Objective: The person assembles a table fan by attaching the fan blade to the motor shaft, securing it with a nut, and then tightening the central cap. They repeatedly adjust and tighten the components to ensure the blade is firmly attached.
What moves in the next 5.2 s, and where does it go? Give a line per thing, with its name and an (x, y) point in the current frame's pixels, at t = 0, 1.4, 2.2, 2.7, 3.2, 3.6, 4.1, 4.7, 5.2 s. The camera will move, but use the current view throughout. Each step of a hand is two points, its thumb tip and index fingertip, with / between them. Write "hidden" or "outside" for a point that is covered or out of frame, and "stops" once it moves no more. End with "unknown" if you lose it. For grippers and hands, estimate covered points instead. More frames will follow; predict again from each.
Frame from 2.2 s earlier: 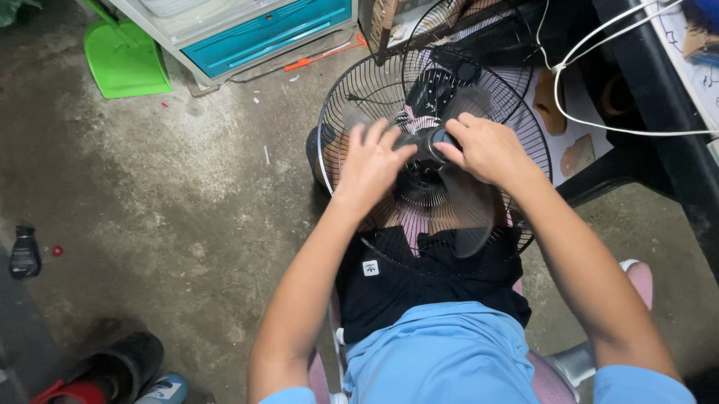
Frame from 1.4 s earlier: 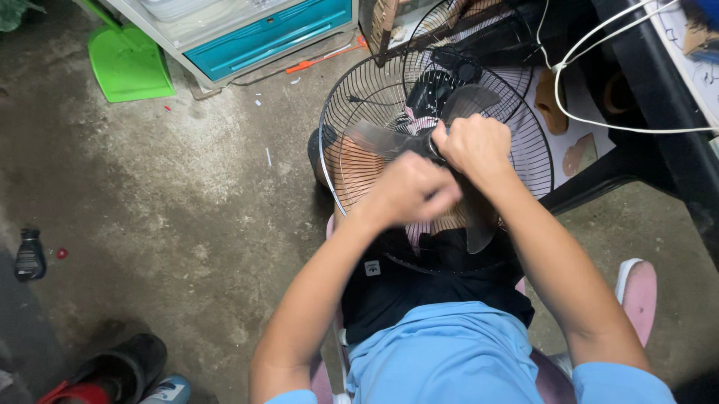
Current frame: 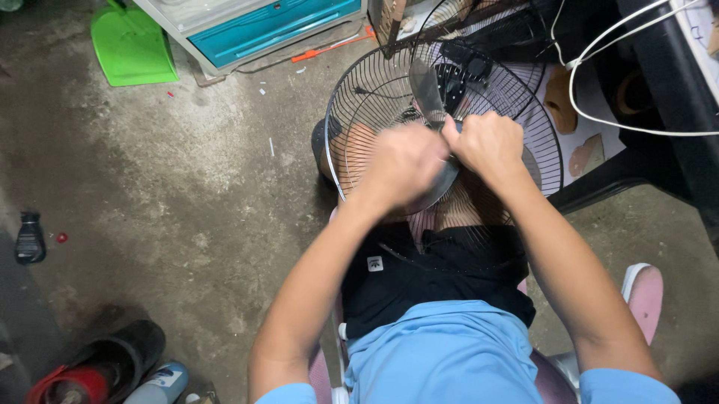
black table fan body with rear wire guard: (439, 157) (437, 154) (441, 149) (447, 143) (437, 135) (431, 136) stops
left hand: (446, 156)/(439, 152) (417, 147)/(398, 143) (419, 151)/(404, 146) (400, 119)/(396, 109) (421, 146)/(415, 118) (430, 156)/(425, 117) (433, 164)/(431, 114) (433, 159)/(429, 119) (435, 160)/(421, 106)
right hand: (446, 120)/(476, 136) (452, 142)/(467, 124) (454, 141)/(466, 120) (469, 147)/(460, 124) (445, 150)/(450, 129) (449, 147)/(445, 128) (451, 147)/(448, 120) (442, 144)/(444, 124) (450, 139)/(447, 120)

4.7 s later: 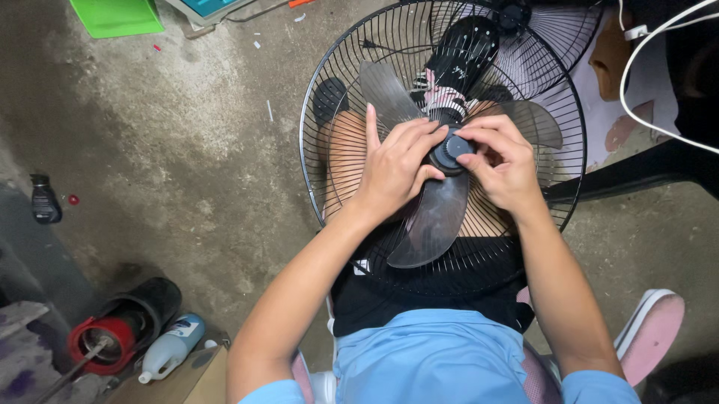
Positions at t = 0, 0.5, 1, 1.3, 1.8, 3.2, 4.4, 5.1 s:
left hand: (445, 175)/(444, 129) (446, 178)/(435, 115) (443, 182)/(434, 110) (429, 165)/(412, 115) (431, 174)/(424, 140) (430, 160)/(429, 133) (434, 157)/(431, 129) (435, 156)/(432, 129)
right hand: (458, 156)/(462, 134) (467, 155)/(467, 128) (482, 150)/(480, 135) (523, 144)/(528, 142) (460, 165)/(463, 134) (446, 143)/(480, 133) (459, 156)/(464, 126) (458, 151)/(477, 128)

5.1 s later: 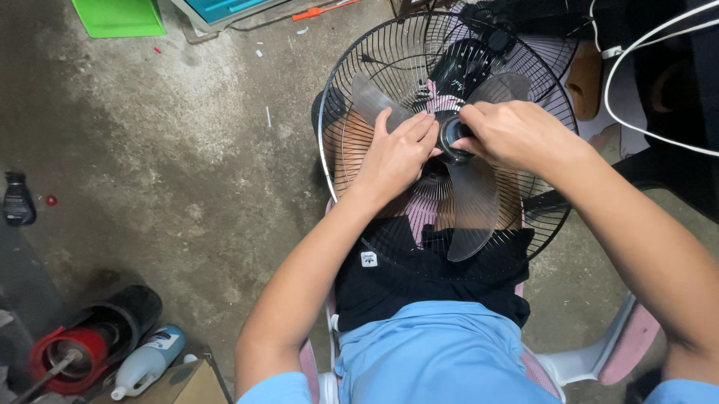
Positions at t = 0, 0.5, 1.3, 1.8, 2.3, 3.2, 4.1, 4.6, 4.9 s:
translucent gray three-blade fan propeller: (452, 140) (454, 138) (453, 137) (454, 137) (456, 136) (456, 133) (450, 134) (462, 131) (464, 130)
left hand: (437, 151)/(434, 126) (437, 150)/(434, 126) (438, 150)/(435, 125) (438, 149)/(435, 124) (440, 152)/(436, 125) (464, 170)/(434, 128) (411, 158)/(427, 133) (408, 149)/(405, 113) (450, 184)/(444, 172)
right hand: (458, 145)/(476, 124) (472, 155)/(453, 124) (463, 142)/(483, 120) (460, 139)/(492, 123) (456, 137)/(489, 118) (450, 128)/(480, 131) (455, 127)/(484, 130) (511, 162)/(515, 156) (510, 168)/(512, 153)

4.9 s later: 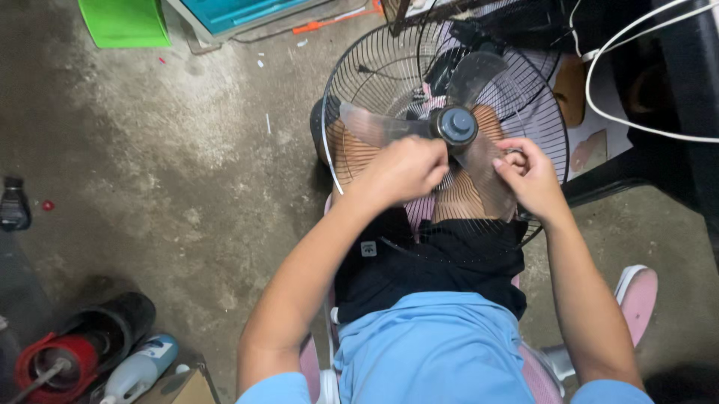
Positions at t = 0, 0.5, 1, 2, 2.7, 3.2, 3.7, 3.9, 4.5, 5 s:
left hand: (440, 176)/(435, 166) (437, 184)/(432, 147) (419, 168)/(423, 155) (442, 179)/(427, 150) (441, 180)/(438, 146) (419, 169)/(428, 150) (446, 172)/(430, 139) (442, 208)/(430, 161) (429, 206)/(422, 160) (398, 188)/(401, 153)
right hand: (497, 163)/(498, 149) (492, 162)/(492, 143) (462, 193)/(466, 179) (476, 138)/(474, 128) (468, 153)/(446, 113) (447, 152)/(456, 114) (460, 128)/(463, 102) (482, 147)/(476, 146) (435, 189)/(436, 165) (427, 181)/(443, 149)

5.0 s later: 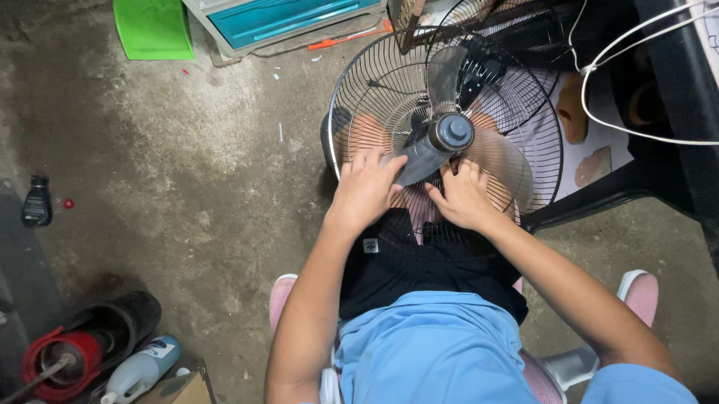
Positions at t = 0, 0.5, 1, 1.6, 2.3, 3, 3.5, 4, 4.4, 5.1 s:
round dark blue blade cap: (456, 130) (456, 130) (456, 130) (456, 130) (456, 130) (456, 130) (456, 130) (453, 119) stops
left hand: (400, 192)/(403, 159) (445, 229)/(445, 180) (455, 225)/(447, 191) (482, 256)/(474, 230) (468, 303)/(500, 269) (328, 108)/(345, 116) (354, 104)/(363, 109) (356, 110)/(364, 114) (416, 143)/(405, 126) (422, 168)/(422, 159)
right hand: (428, 189)/(444, 158) (428, 192)/(441, 159) (438, 196)/(442, 160) (490, 206)/(491, 186) (488, 111)/(491, 85) (509, 110)/(509, 109) (484, 127)/(487, 117) (451, 118)/(478, 112) (452, 121)/(472, 113) (451, 113)/(476, 112)

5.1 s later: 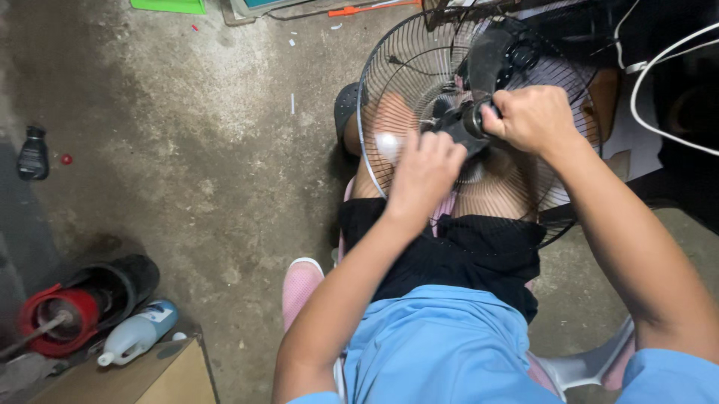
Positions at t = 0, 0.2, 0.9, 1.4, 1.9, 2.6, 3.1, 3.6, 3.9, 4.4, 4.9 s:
left hand: (446, 165)/(447, 155) (472, 192)/(467, 175) (406, 126)/(414, 103) (412, 122)/(410, 104) (446, 159)/(436, 133) (421, 133)/(419, 106) (478, 197)/(450, 162) (470, 204)/(453, 161) (456, 215)/(451, 167) (421, 184)/(431, 150) (398, 106)/(400, 94)
right hand: (481, 110)/(506, 112) (484, 104)/(503, 113) (480, 120)/(497, 116) (479, 127)/(497, 112) (476, 103)/(499, 121) (473, 117)/(498, 122) (488, 101)/(501, 119) (480, 104)/(504, 124) (478, 114)/(501, 123) (477, 112)/(499, 124) (545, 130)/(549, 109)

